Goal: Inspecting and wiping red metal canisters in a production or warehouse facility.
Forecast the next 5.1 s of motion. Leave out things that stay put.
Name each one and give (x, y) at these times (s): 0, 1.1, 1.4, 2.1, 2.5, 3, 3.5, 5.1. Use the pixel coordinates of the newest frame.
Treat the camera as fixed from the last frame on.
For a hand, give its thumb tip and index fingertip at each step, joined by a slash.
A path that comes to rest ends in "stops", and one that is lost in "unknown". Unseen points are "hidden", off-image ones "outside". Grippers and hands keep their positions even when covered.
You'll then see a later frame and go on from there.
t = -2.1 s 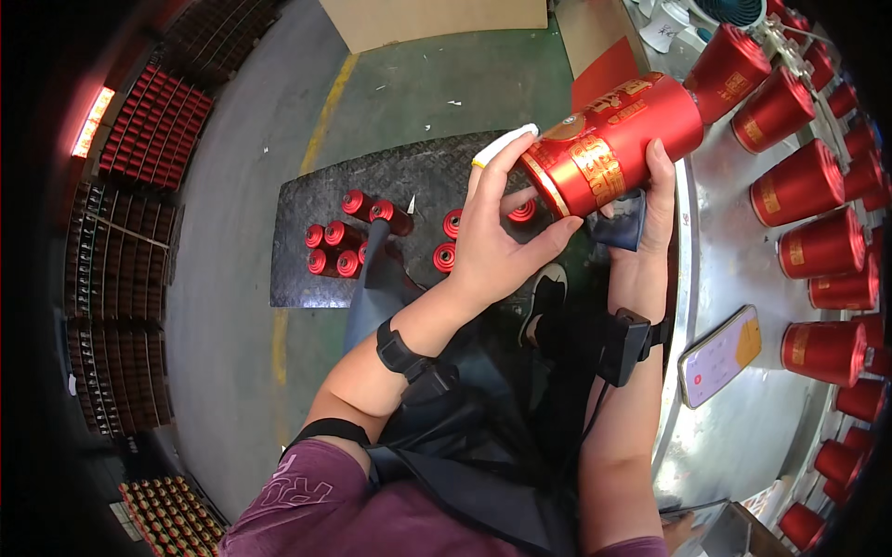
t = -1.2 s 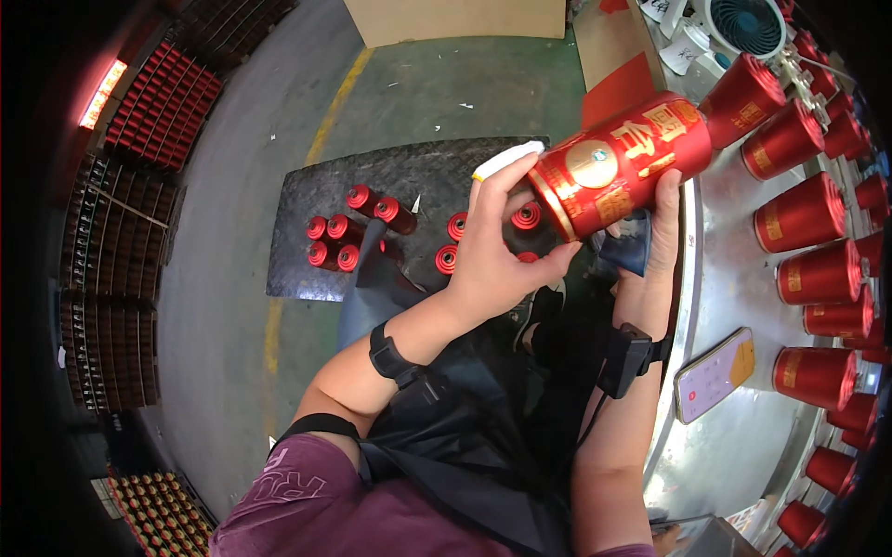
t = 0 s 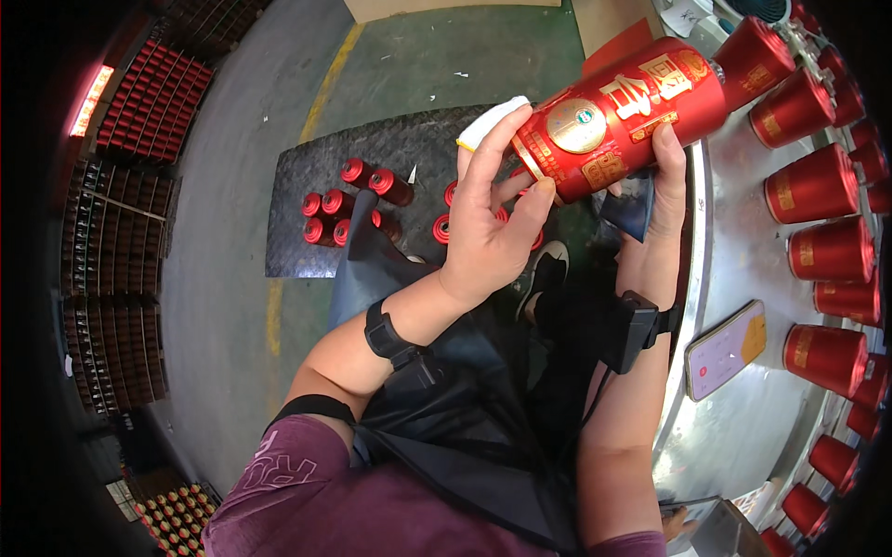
red canister with gold lettering: (620, 120) (607, 130) (613, 133) (605, 129) (602, 133) (594, 132) (612, 132) (616, 132)
left hand: (547, 185)/(523, 111) (571, 191)/(532, 113) (573, 204)/(537, 113) (570, 197)/(535, 117) (559, 185)/(536, 127) (555, 177)/(528, 126) (580, 214)/(537, 118) (578, 227)/(541, 111)
right hand: (669, 126)/(628, 100) (632, 141)/(612, 105) (642, 143)/(619, 112) (624, 132)/(610, 104) (614, 122)/(609, 97) (603, 127)/(600, 92) (643, 136)/(611, 101) (681, 120)/(636, 98)

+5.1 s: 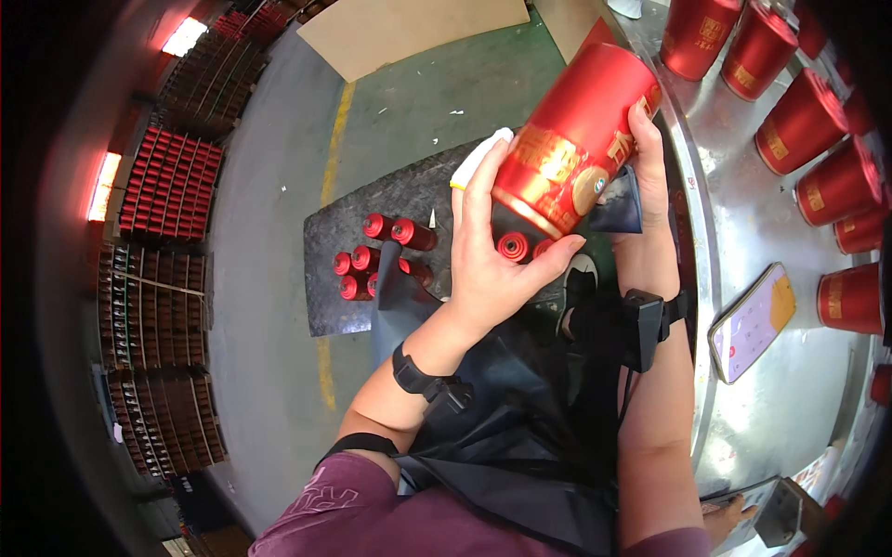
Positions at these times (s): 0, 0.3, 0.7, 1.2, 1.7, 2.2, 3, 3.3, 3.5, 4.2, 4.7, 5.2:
red canister with gold lettering: (577, 139) (569, 141) (585, 134) (581, 124) (573, 132) (585, 130) (575, 121) (581, 126) (581, 128) (574, 133) (571, 136) (558, 121)
dark blue rubber wiper: (616, 203) (613, 202) (615, 199) (630, 205) (618, 201) (620, 198) (625, 202) (626, 202) (624, 201) (610, 209) (597, 208) (634, 200)
left hand: (566, 239)/(497, 143) (564, 233)/(495, 143) (553, 221)/(504, 148) (499, 195)/(466, 145) (536, 233)/(471, 163) (560, 234)/(496, 164) (498, 186)/(489, 162) (501, 187)/(505, 174) (494, 179)/(524, 173) (490, 179)/(546, 189) (491, 181)/(549, 193) (474, 185)/(543, 180)
right hand: (637, 105)/(593, 99) (634, 102)/(590, 95) (647, 101)/(601, 96) (667, 116)/(607, 101) (632, 100)/(593, 117) (645, 97)/(603, 109) (628, 107)/(598, 100) (620, 105)/(594, 100) (614, 107)/(594, 98) (573, 110)/(572, 97) (558, 117)/(570, 110) (617, 101)/(591, 90)

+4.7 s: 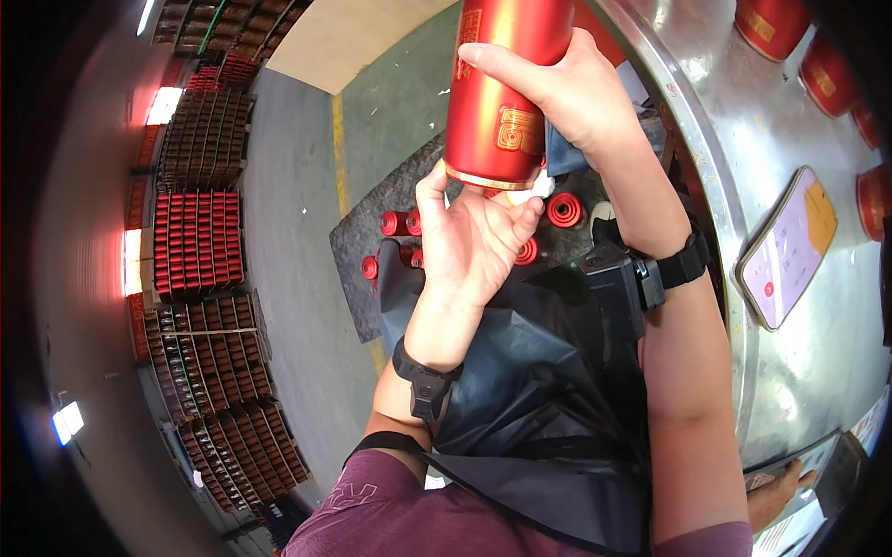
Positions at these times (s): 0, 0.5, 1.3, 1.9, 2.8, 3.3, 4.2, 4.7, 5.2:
red canister with gold lettering: (507, 81) (456, 65) (443, 119) (458, 110) (458, 114) (412, 208) (431, 194) stops
red canister with gold lettering: hidden hidden hidden hidden hidden (487, 207) (487, 207) (484, 209) (420, 172)
dark blue rubber wiper: (562, 150) (591, 129) (551, 157) (581, 134) (585, 135) (545, 168) (474, 194) (478, 173) (486, 138)
left hand: (438, 157)/(512, 149) (418, 167)/(493, 138) (468, 209)/(439, 152) (441, 197)/(466, 158) (417, 188)/(496, 165) (435, 247)/(446, 223) (474, 330)/(463, 319) (482, 335)/(472, 324) (374, 255)/(354, 244)
right hand: (470, 67)/(502, 54) (508, 21)/(509, 24) (468, 52)/(473, 60) (504, 31)/(511, 60) (525, 27)/(517, 56) (469, 125)/(486, 107) (450, 201)/(442, 161) (515, 210)/(486, 186) (437, 149)/(446, 113)

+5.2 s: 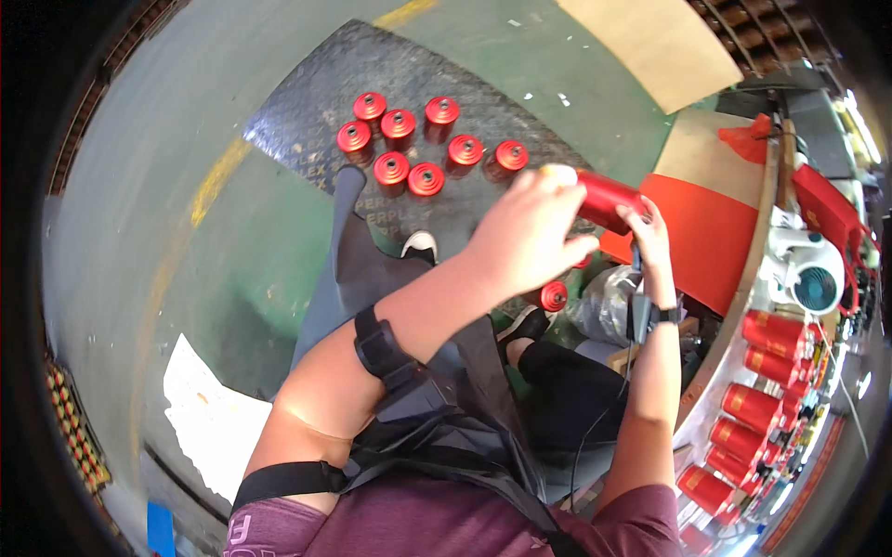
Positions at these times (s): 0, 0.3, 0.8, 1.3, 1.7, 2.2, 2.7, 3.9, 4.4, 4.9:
red canister with gold lettering: (602, 202) (712, 274) (750, 344) (756, 355) (757, 360) (765, 361) (763, 363) (759, 346) (754, 342) (756, 354)
dark blue rubber wiper: (637, 253) (687, 356) (695, 367) (703, 379) (701, 370) (701, 365) (698, 363) (703, 362) (707, 364) (709, 366)
left hand: (583, 246)/(574, 199) (666, 290)/(706, 176) (667, 348)/(721, 272) (715, 299)/(689, 279) (717, 315)/(696, 289) (697, 350)/(726, 284) (684, 360)/(737, 294) (712, 296)/(692, 263) (688, 279)/(683, 285) (705, 321)/(692, 286)
right hand: (620, 210)/(637, 195) (733, 318)/(711, 295) (746, 343)/(737, 314) (745, 357)/(732, 314) (747, 347)/(733, 316) (753, 342)/(740, 316) (754, 345)/(743, 317) (756, 336)/(738, 305) (756, 333)/(741, 298) (758, 333)/(744, 296)

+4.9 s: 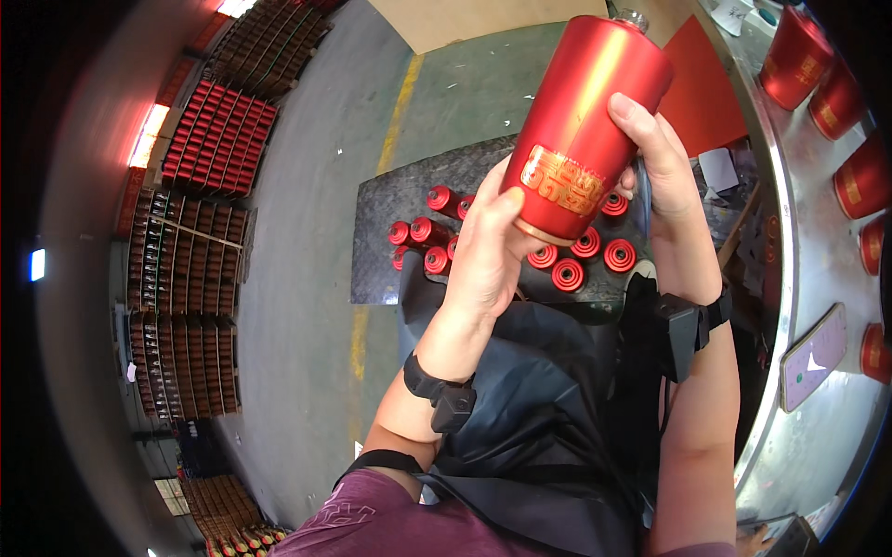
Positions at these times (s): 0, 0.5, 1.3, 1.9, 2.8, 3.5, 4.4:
red canister with gold lettering: (585, 128) (556, 150) (555, 151) (551, 154) (556, 156) stops
dark blue rubber wiper: (645, 198) (614, 215) (613, 215) (608, 216) (618, 211) (611, 220) (620, 211)
left hand: (516, 181)/(539, 157) (544, 200)/(522, 153) (542, 200)/(519, 159) (544, 200)/(519, 164) (549, 216)/(525, 172) (542, 200)/(527, 177) (515, 186)/(528, 181)
right hand: (612, 100)/(594, 92) (568, 119)/(560, 109) (572, 119)/(564, 123) (562, 122)/(554, 113) (566, 119)/(556, 118) (553, 130)/(549, 116) (568, 120)/(556, 125)

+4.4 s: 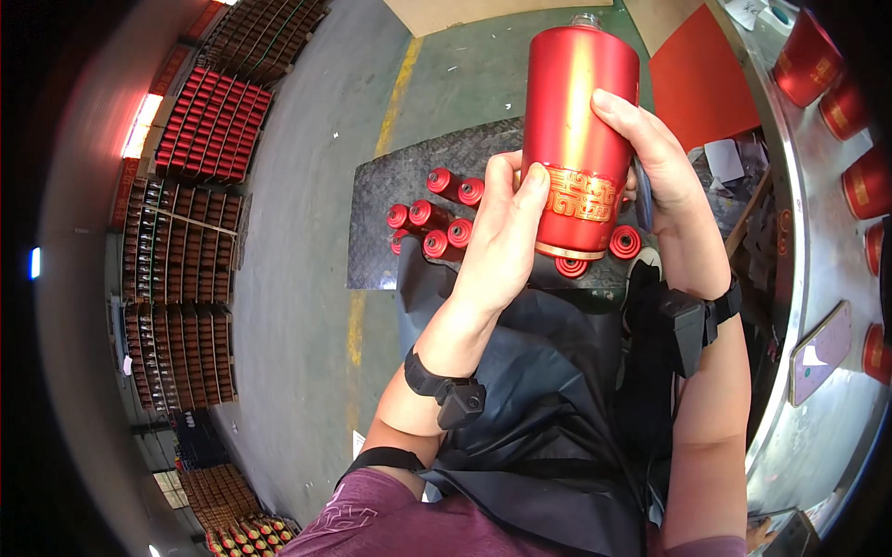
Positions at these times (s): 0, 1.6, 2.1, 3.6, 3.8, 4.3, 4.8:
red canister with gold lettering: (580, 139) (579, 147) (595, 146) (615, 142) (631, 138) (614, 130) (543, 157)
dark blue rubber wiper: (643, 196) (661, 212) (660, 204) hidden hidden hidden hidden
left hand: (535, 166)/(545, 162) (480, 157)/(571, 152) (544, 175)/(544, 129) (611, 204)/(574, 138) (633, 201)/(590, 124) (624, 170)/(584, 121) (571, 202)/(557, 166)
right hand: (594, 98)/(575, 104) (614, 124)/(589, 95) (640, 91)/(604, 107) (666, 113)/(633, 108) (684, 94)/(653, 103) unknown

